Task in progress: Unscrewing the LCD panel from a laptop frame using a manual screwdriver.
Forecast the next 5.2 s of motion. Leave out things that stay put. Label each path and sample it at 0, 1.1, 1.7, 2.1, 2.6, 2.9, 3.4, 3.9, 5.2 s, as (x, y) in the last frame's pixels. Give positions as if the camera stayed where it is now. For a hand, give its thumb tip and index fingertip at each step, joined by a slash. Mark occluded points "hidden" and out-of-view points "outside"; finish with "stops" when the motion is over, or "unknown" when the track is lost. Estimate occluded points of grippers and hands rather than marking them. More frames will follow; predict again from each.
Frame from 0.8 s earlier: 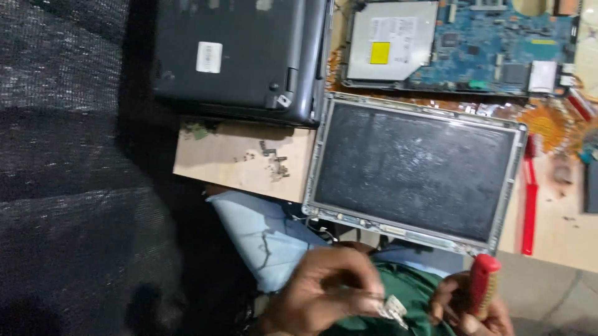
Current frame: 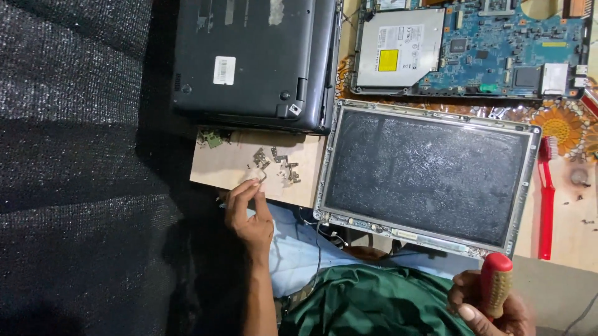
red and tan handled screwdriver: (494, 285) (485, 286) (516, 277) outside (540, 237) (514, 160) (481, 129) (487, 108) (487, 103)
small metal hinge bracket: (256, 176) (260, 182) (270, 177) stops
left hand: (261, 190)/(260, 187) (267, 193)/(266, 179) (265, 199)/(259, 185) (363, 240)/(366, 215) (368, 223)/(341, 185) (364, 221)/(340, 181) (367, 218)/(329, 177) (364, 216)/(327, 176) (362, 218)/(330, 177)
right hand: (462, 308)/(461, 279) (454, 308)/(454, 281) (507, 295)/(494, 270) (553, 276)/(560, 266) (524, 246)/(532, 245) (515, 177)/(528, 159) (485, 143)/(498, 129) (489, 126)/(505, 119) (475, 116)/(500, 123)

